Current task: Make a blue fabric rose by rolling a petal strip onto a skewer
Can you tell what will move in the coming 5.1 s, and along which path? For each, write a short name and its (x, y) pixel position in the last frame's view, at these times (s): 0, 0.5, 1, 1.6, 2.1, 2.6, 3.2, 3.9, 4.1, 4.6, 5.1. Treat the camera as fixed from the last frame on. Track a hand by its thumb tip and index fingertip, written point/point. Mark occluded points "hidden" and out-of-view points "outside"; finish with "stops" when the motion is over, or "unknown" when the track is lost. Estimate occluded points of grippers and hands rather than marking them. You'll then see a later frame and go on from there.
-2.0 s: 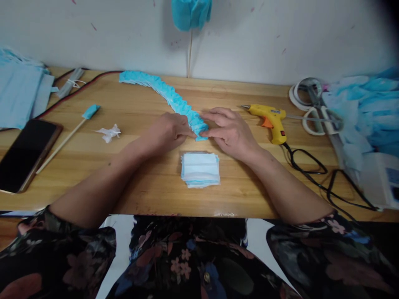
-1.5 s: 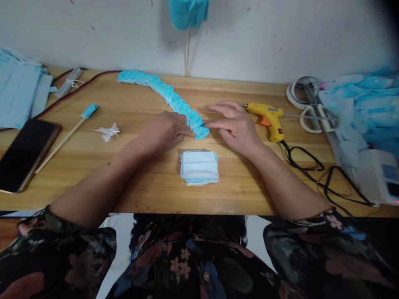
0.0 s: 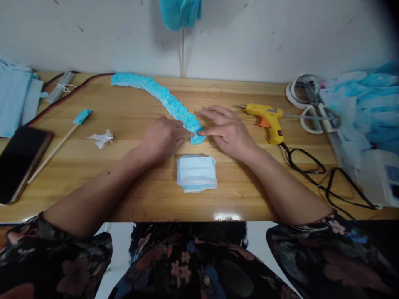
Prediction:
left hand: (181, 133)/(189, 137) (181, 134)/(190, 137) (181, 134)/(189, 142) (181, 136)/(192, 143) (181, 139)/(192, 145) (177, 133)/(191, 138) (180, 134)/(189, 137) (182, 136)/(190, 142) stops
right hand: (208, 130)/(195, 135) (212, 127)/(198, 132) (210, 129)/(197, 135) (206, 135)/(199, 145) (207, 133)/(199, 145) (207, 130)/(193, 136) (210, 127)/(198, 134) (209, 130)/(197, 136) (206, 131)/(196, 136) (207, 131)/(197, 141) (208, 129)/(195, 137)

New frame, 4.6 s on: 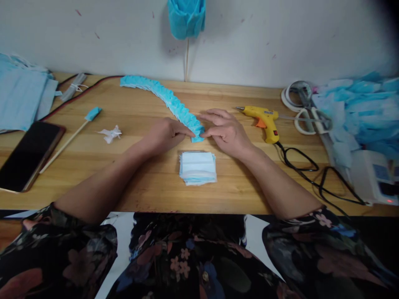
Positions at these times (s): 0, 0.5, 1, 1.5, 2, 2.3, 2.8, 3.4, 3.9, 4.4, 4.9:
right hand: (209, 129)/(199, 139) (210, 127)/(197, 135) (214, 124)/(199, 130) (209, 128)/(196, 135) (213, 126)/(199, 133) (210, 127)/(197, 135) (209, 128)/(196, 136) (215, 119)/(210, 111) (218, 112)/(223, 123) (219, 113)/(217, 117) (218, 112)/(211, 110)

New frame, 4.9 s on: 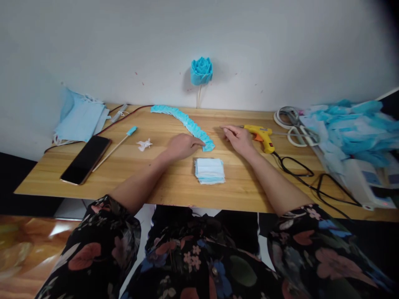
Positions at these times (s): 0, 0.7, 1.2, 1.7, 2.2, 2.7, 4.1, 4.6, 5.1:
left hand: (197, 144)/(204, 145) (194, 143)/(204, 143) (189, 126)/(192, 122) (188, 122)/(186, 126) (187, 117)/(187, 125) (200, 127)/(192, 136) (197, 123)/(191, 134) (197, 122)/(192, 135) (196, 118)/(195, 133)
right hand: (224, 129)/(218, 128) (222, 131)/(216, 130) (221, 132)/(215, 132) (213, 135)/(213, 140) (203, 123)/(210, 128) (201, 121)/(205, 127) (198, 128)/(196, 117) (200, 127)/(199, 113) (203, 126)/(199, 112)

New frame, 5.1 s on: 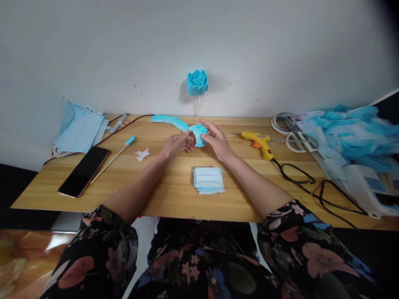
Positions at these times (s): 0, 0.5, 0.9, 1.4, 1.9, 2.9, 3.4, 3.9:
blue fabric petal strip: (183, 126) (183, 129) (184, 130) (186, 128) (187, 127) (190, 127) (193, 127) (195, 129)
left hand: (193, 128)/(193, 141) (194, 130)/(188, 138) (196, 132)/(189, 141) (195, 128)/(193, 139) (197, 134)/(193, 141) (193, 130)/(193, 137) (199, 135)/(195, 140) (198, 136)/(194, 141)

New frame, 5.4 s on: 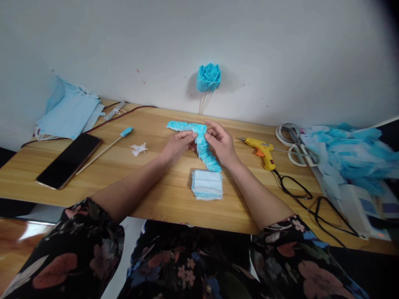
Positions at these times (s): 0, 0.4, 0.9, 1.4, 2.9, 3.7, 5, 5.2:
blue fabric petal strip: (201, 133) (200, 133) (200, 133) (213, 134) (198, 141) (196, 143) (200, 142) (200, 142)
left hand: (201, 131)/(197, 140) (197, 129)/(194, 133) (196, 126)/(195, 136) (203, 131)/(217, 151) (185, 121)/(181, 121) (194, 130)/(189, 123) (198, 134)/(192, 131) (198, 135)/(194, 134)
right hand: (203, 133)/(202, 121) (204, 133)/(200, 122) (202, 127)/(201, 115) (212, 129)/(206, 117) (198, 137)/(194, 124) (200, 128)/(196, 123) (203, 124)/(197, 122) (199, 127)/(198, 120)

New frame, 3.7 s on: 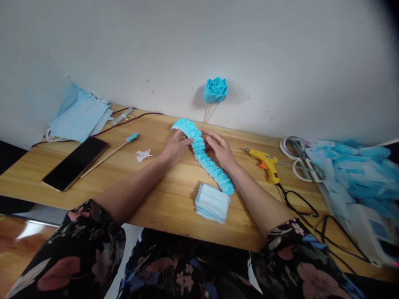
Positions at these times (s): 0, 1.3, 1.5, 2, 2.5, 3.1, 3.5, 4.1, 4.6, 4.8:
blue fabric petal strip: (199, 151) (204, 151) (204, 151) (203, 151) (205, 155) (206, 157) (208, 158) (198, 152) (200, 156) (210, 158)
left hand: (198, 140)/(193, 132) (202, 143)/(196, 140) (202, 144)/(198, 143) (199, 139)/(195, 135) (204, 144)/(200, 136) (203, 140)/(200, 134) (205, 145)/(204, 133) (184, 123)/(181, 120) (178, 126)/(176, 121) (184, 131)/(183, 124)
right hand: (204, 137)/(200, 132) (208, 134)/(201, 131) (204, 137)/(202, 129) (205, 135)/(201, 129) (205, 135)/(203, 127) (207, 133)/(205, 124) (208, 131)/(206, 122) (214, 129)/(208, 128) (197, 161)/(195, 138) (207, 164)/(202, 145)

